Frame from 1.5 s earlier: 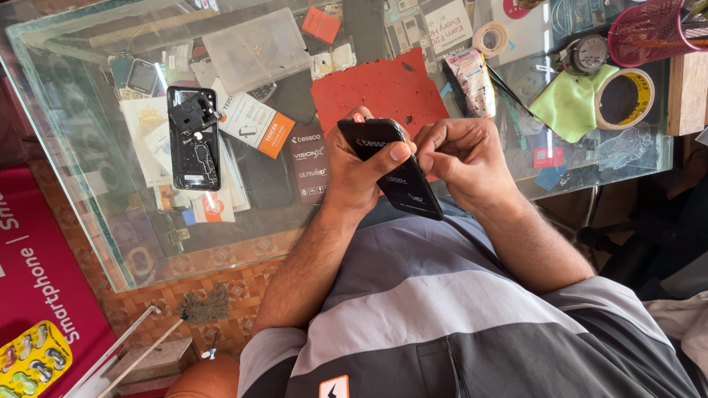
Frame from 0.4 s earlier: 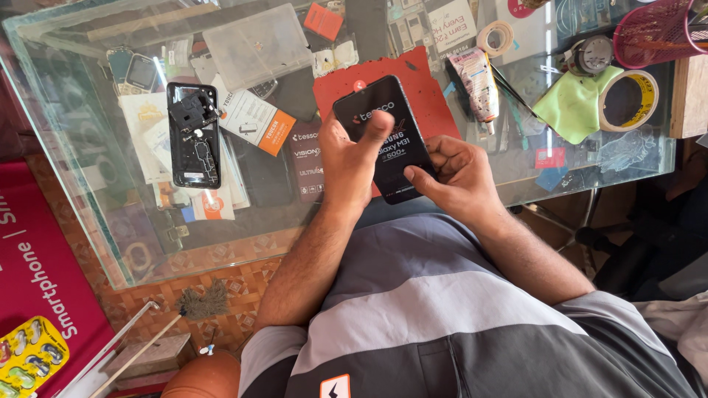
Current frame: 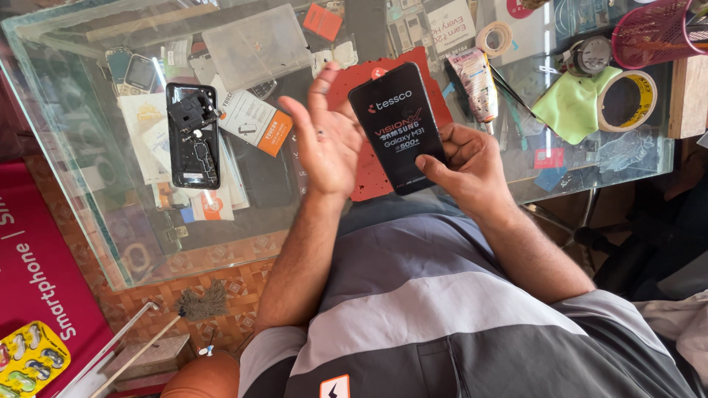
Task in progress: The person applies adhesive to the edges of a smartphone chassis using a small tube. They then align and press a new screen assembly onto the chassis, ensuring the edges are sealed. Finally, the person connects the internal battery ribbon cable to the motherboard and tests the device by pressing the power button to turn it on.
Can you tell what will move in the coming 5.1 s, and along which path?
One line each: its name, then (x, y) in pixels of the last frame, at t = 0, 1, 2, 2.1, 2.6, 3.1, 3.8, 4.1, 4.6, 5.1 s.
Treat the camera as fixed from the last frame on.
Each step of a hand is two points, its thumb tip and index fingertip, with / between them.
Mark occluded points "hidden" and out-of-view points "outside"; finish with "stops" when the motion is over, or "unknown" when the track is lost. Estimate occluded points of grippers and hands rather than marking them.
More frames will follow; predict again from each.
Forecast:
smartphone with exposed battery: (398, 128) (387, 138) (376, 144) stops
black phone back cover: (194, 136) (194, 136) (240, 122) (260, 120) (281, 134) (286, 143) (280, 139) stops
black square motherboard cover: (191, 111) (191, 111) (240, 103) (262, 102) (280, 113) (287, 119) (231, 135) stops
small black loudspeaker module: (204, 156) (204, 156) (244, 141) (262, 140) (274, 155) (273, 160) (271, 166) (271, 167) (257, 169) (353, 175)
left hand: (280, 101)/(339, 65) (388, 163)/(384, 139) (266, 141)/(211, 120) (283, 140)/(229, 116) (295, 151)/(255, 127) (288, 144)/(277, 100) (247, 148)/(210, 129) (283, 171)/(259, 173) (257, 175)/(253, 175) (337, 178)/(337, 162)
right hand: (421, 160)/(424, 149) (420, 165)/(414, 128) (435, 140)/(438, 104) (437, 137)/(440, 104) (463, 126)/(460, 108) (462, 131)/(457, 117) (457, 128)/(453, 114) (458, 128)/(453, 114) (459, 127)/(455, 114) (409, 176)/(413, 154)

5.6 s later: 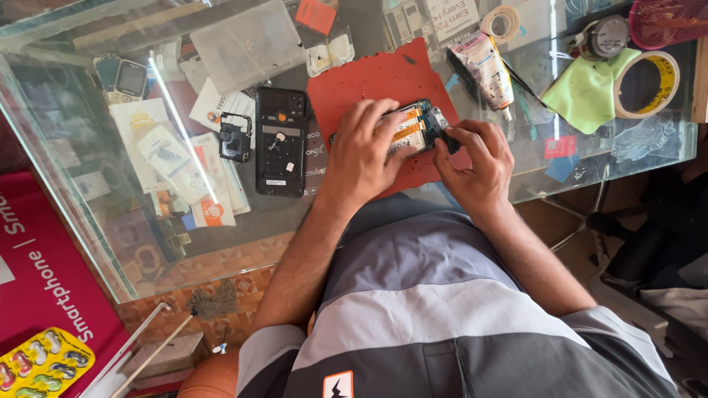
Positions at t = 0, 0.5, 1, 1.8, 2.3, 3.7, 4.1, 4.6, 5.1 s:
small black loudspeaker module: (444, 129) (435, 125) (447, 117) (445, 114) (441, 109) (442, 115) (447, 114) (441, 115) (437, 116)
left hand: (414, 148)/(399, 114) (419, 155)/(416, 120) (416, 163)/(415, 117) (415, 155)/(416, 122) (413, 154)/(411, 122) stops
right hand: (440, 142)/(451, 130) (429, 140)/(437, 123) (441, 133)/(449, 119) (426, 142)/(424, 126) (431, 132)/(429, 123) (440, 140)/(452, 109) (446, 139)/(456, 107) (445, 133)/(453, 112) (445, 130)/(449, 117)

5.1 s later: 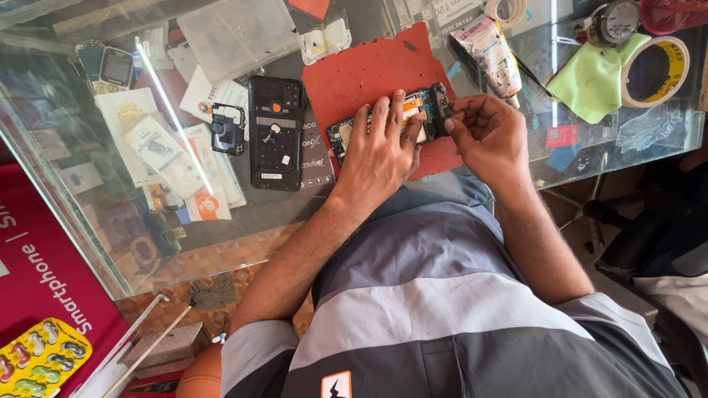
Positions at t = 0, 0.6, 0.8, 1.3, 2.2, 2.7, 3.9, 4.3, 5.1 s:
small black loudspeaker module: (441, 108) (431, 113) (430, 113) (427, 114) (427, 113) (427, 115) (423, 109) (418, 112) (427, 110)
left hand: (415, 146)/(413, 111) (414, 146)/(415, 112) (416, 142)/(426, 106) (418, 155)/(423, 111) (428, 141)/(425, 115) (424, 140)/(422, 113) (425, 145)/(418, 111) (421, 149)/(416, 112) (435, 139)/(425, 109)
right hand: (450, 123)/(454, 110) (439, 126)/(444, 113) (436, 122)/(443, 113) (439, 111)/(445, 107) (442, 134)/(441, 107) (452, 137)/(440, 108) (473, 119)/(468, 107) (492, 109)/(484, 104) (686, 54)/(696, 51)

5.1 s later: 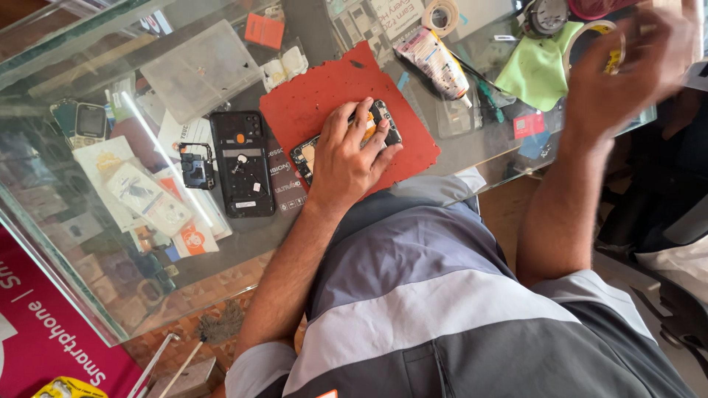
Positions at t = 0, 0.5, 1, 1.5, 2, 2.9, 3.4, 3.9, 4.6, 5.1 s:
orange precision screwdriver: hidden hidden (476, 106) (434, 135) (418, 141) (411, 140) stops
right hand: (619, 31)/(628, 26) outside (516, 95)/(527, 90) (428, 141)/(452, 132) (417, 144)/(434, 138) (400, 143)/(423, 133) (399, 146)/(419, 134) (398, 143)/(422, 133) (401, 141)/(425, 133) (403, 144)/(423, 133)

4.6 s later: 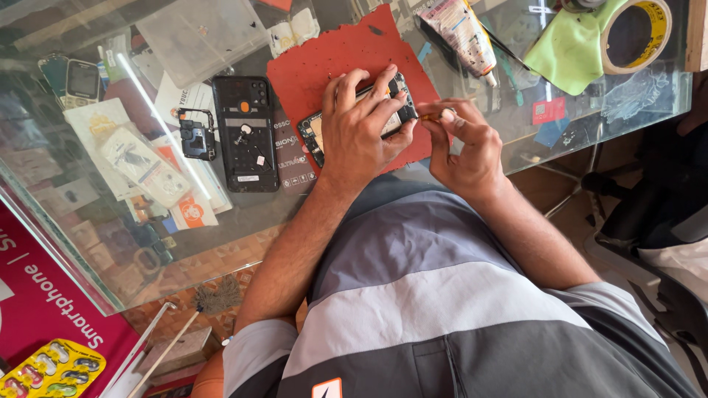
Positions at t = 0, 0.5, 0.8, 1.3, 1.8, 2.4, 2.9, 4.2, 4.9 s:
smartphone with exposed battery: (357, 118) (359, 116) (360, 116) (363, 120) stops
small black loudspeaker module: (404, 98) (405, 96) (406, 97) (390, 110) (415, 106) stops
orange precision screwdriver: (433, 116) (431, 113) (471, 101) (494, 91) (490, 95) (457, 84) (436, 90) (449, 82) (461, 85)
left hand: (408, 122)/(399, 97) (409, 127)/(401, 94) (409, 131)/(403, 95) (399, 144)/(392, 107) (415, 136)/(411, 98) (426, 133)/(417, 100) (428, 131)/(416, 98) (425, 126)/(414, 103) (286, 106)/(282, 102)
right hand: (420, 119)/(451, 110) (422, 122)/(449, 110) (451, 107)/(501, 96) (480, 101)/(540, 64) (477, 102)/(530, 92) (447, 93)/(484, 81) (430, 101)/(467, 84) (433, 88)/(467, 70) (449, 93)/(489, 79)

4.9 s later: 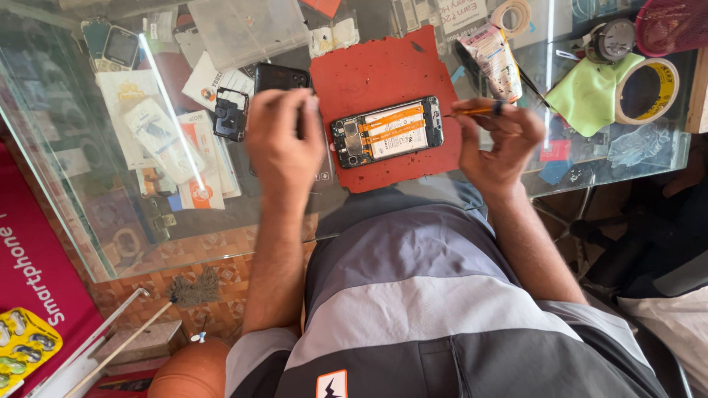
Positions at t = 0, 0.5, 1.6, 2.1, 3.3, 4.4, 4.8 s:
orange precision screwdriver: (477, 111) (502, 111) (474, 160) (460, 126) (457, 103) (449, 103) (446, 105)
left hand: (315, 102)/(312, 97) (291, 122)/(287, 118) (420, 156)/(399, 142) (430, 132)/(416, 104) (276, 119)/(275, 110) (283, 113)/(275, 113) (267, 106)/(262, 105)
right hand: (463, 117)/(504, 109) (486, 116)/(537, 114) (453, 160)/(511, 170) (456, 131)/(490, 138) (436, 106)/(475, 94) (431, 108)/(469, 94) (437, 109)/(469, 98)

